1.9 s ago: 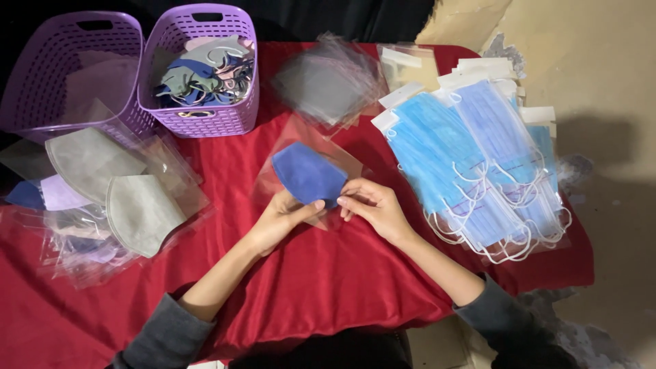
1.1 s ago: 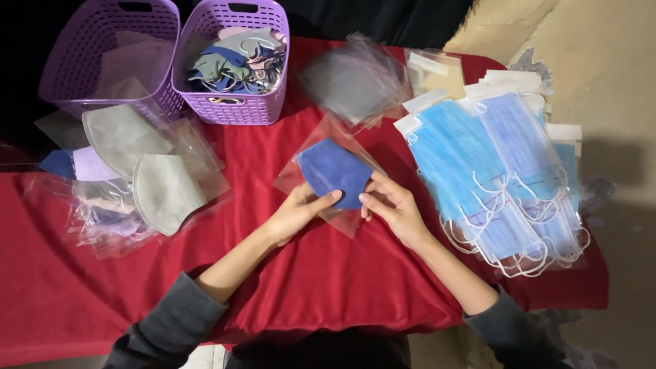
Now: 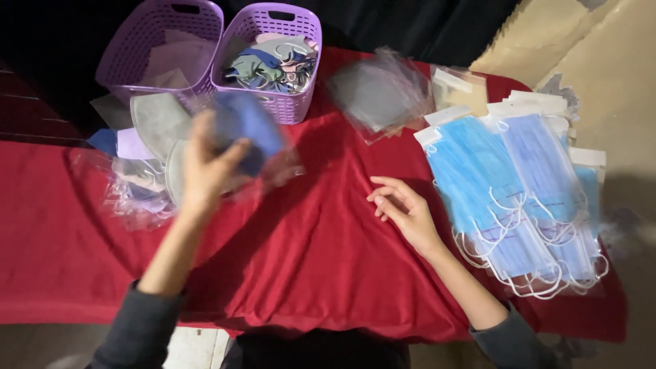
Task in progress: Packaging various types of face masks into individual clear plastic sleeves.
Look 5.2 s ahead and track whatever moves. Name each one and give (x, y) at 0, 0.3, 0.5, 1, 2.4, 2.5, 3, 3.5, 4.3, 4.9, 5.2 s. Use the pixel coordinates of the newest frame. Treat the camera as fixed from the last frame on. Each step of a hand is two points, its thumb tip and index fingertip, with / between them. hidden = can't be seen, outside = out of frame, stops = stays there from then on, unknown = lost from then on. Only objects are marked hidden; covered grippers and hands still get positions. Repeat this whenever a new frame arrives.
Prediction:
blue cloth mask in clear sleeve: (249, 131) (188, 158) (212, 177) (196, 164) (180, 168) stops
light grey cloth mask: (284, 48) (284, 48) (284, 48) (284, 48) (284, 45) (284, 43) (343, 137) (345, 183) stops
left hand: (242, 132)/(204, 109) (175, 147)/(116, 112) (221, 174)/(223, 133) (202, 161)/(183, 134) (268, 54)/(270, 53) (264, 51)/(267, 56) (323, 131)/(326, 128) (382, 140)/(377, 131) (403, 209)/(417, 200) (494, 285)/(489, 292) (494, 300)/(488, 307)
right hand: (377, 198)/(373, 180) (373, 206)/(369, 184) (374, 206)/(369, 184) (371, 206)/(366, 186) (366, 209)/(363, 189) (366, 209)/(362, 189) (365, 212)/(363, 194) (314, 289)/(298, 234) (391, 180)/(382, 131) (426, 124)/(435, 103) (415, 116)/(426, 99)

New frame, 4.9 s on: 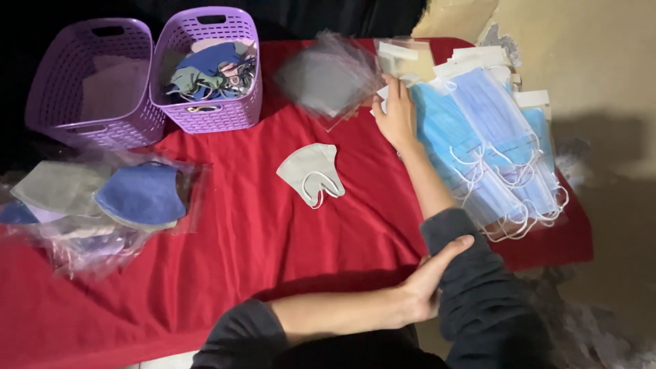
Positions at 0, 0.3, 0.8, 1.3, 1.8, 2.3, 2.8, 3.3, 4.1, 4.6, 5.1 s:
clear plastic sleeve: hidden hidden (330, 96) (320, 119) (306, 148) (302, 164) (304, 168) (312, 172) (308, 169) (304, 161) (302, 163)
left hand: (468, 236)/(468, 243) (471, 250)/(469, 258) (319, 165)/(329, 158) (282, 154)/(293, 149) (275, 135)/(290, 147) (292, 159)/(297, 147) (284, 163)/(288, 162) (298, 170)/(296, 163) (294, 167)/(293, 161) (244, 207)/(289, 214) unknown
right hand: (378, 96)/(383, 74) (367, 91)/(373, 72) (338, 111)/(342, 95) (338, 127)/(339, 121) (330, 162)/(331, 154) (334, 161)/(353, 123) (332, 170)/(329, 159) (336, 167)/(335, 163) (334, 160)/(326, 155) (332, 163)/(318, 159) (332, 164)/(316, 158)

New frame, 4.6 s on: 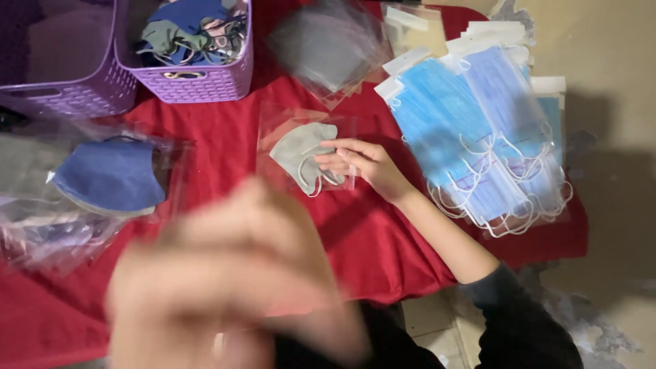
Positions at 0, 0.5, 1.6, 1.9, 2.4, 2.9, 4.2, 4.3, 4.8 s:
light grey cloth mask: (304, 154) (304, 154) (304, 154) (304, 154) (304, 154) (313, 152) (316, 185) stops
clear plastic sleeve: (306, 147) (304, 148) (303, 149) (306, 147) (304, 121) (239, 118) (216, 110) (217, 111) (222, 115)
right hand: (339, 151)/(322, 144) (338, 151)/(320, 143) (338, 151)/(320, 143) (342, 150)/(322, 144) (347, 139)/(329, 127) (334, 160)/(327, 143) (342, 204)/(338, 194) (341, 214)/(335, 201) (326, 176)/(314, 170)

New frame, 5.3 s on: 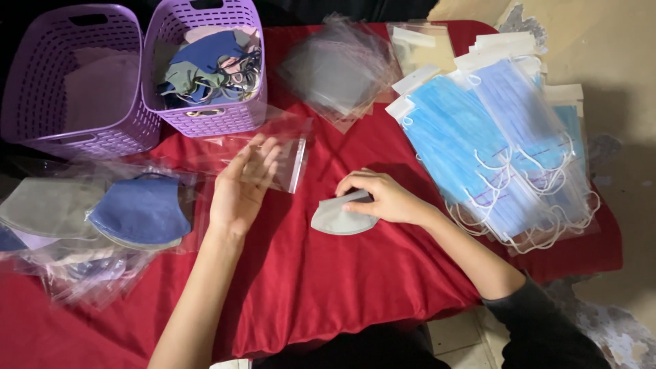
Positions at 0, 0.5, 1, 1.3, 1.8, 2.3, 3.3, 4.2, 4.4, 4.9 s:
light grey cloth mask: (342, 214) (345, 192) (343, 182) (344, 186) (330, 178) (316, 173) (307, 167) (61, 183) (58, 189) (67, 202)
clear plastic sleeve: (254, 149) (275, 152) (296, 164) (304, 160) (295, 156) (301, 160) (309, 165) (66, 186) (62, 186) (67, 193)
left hand: (248, 150)/(261, 137) (273, 157)/(288, 144) (310, 175)/(316, 164) (324, 186)/(324, 166) (310, 178)/(311, 168) (321, 180)/(319, 177) (319, 178)/(326, 182) (64, 195)/(41, 218) (63, 210)/(8, 206) (127, 152)/(85, 134)
right hand: (345, 208)/(338, 195) (349, 188)/(342, 173) (353, 176)/(352, 165) (351, 174)/(347, 167) (349, 178)/(344, 170) (350, 177)/(345, 171) (348, 184)/(343, 163) (346, 183)/(335, 167) stops

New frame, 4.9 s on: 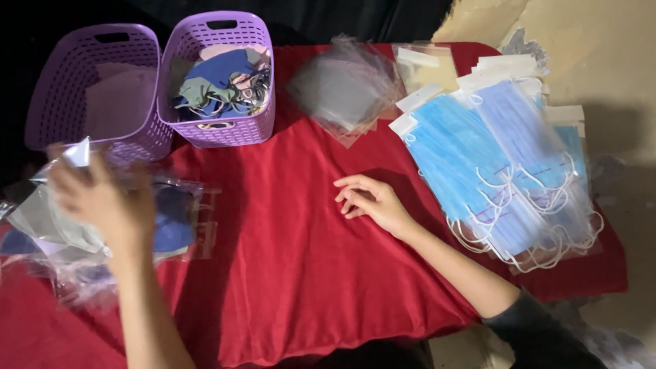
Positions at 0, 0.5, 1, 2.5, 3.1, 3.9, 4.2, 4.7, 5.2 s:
blue cloth mask: (222, 68) (227, 68) (222, 71) (303, 191) (312, 196) (304, 202) stops
clear plastic sleeve: hidden hidden hidden (345, 104) (346, 105) (296, 169) (306, 183) (310, 186) (317, 188)
left hand: (135, 162)/(98, 145) (205, 65)/(196, 69) (208, 73)/(192, 65) (281, 192)/(279, 171) (307, 177)/(304, 162) (298, 173)/(297, 152) (311, 179)/(311, 162) (309, 174)/(309, 174) (318, 181)/(314, 172)
right hand: (346, 194)/(336, 186) (344, 198)/(335, 189) (340, 200)/(331, 189) (350, 127)/(362, 105) (366, 137)/(366, 126) (328, 200)/(327, 170) (347, 179)/(341, 169) (349, 179)/(347, 170) (344, 190)/(330, 176)

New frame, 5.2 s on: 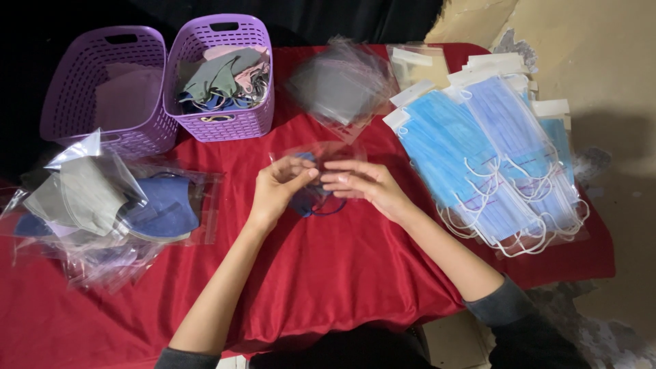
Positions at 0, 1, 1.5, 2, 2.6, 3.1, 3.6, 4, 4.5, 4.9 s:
blue cloth mask: (304, 190) (304, 190) (296, 184) (332, 172) (329, 171) (321, 192) (337, 160) (328, 168) (319, 185) (330, 171)
clear plastic sleeve: (316, 176) (266, 140) (228, 135) (233, 136) (237, 136) (237, 136) (238, 137) (243, 138) stops
left hand: (316, 171)/(313, 162) (258, 140)/(269, 125) (215, 131)/(224, 115) (221, 131)/(232, 118) (226, 136)/(237, 120) (227, 136)/(237, 122) (229, 136)/(239, 123) (234, 138)/(243, 125) (239, 139)/(249, 126) (239, 139)/(248, 126)
right hand: (340, 177)/(327, 165) (351, 160)/(338, 149) (329, 189)/(323, 179) (346, 175)/(346, 151) (345, 178)/(335, 177) (344, 202)/(338, 188) (344, 171)/(351, 159) (333, 184)/(339, 163) (332, 187)/(332, 179) (339, 187)/(355, 186)

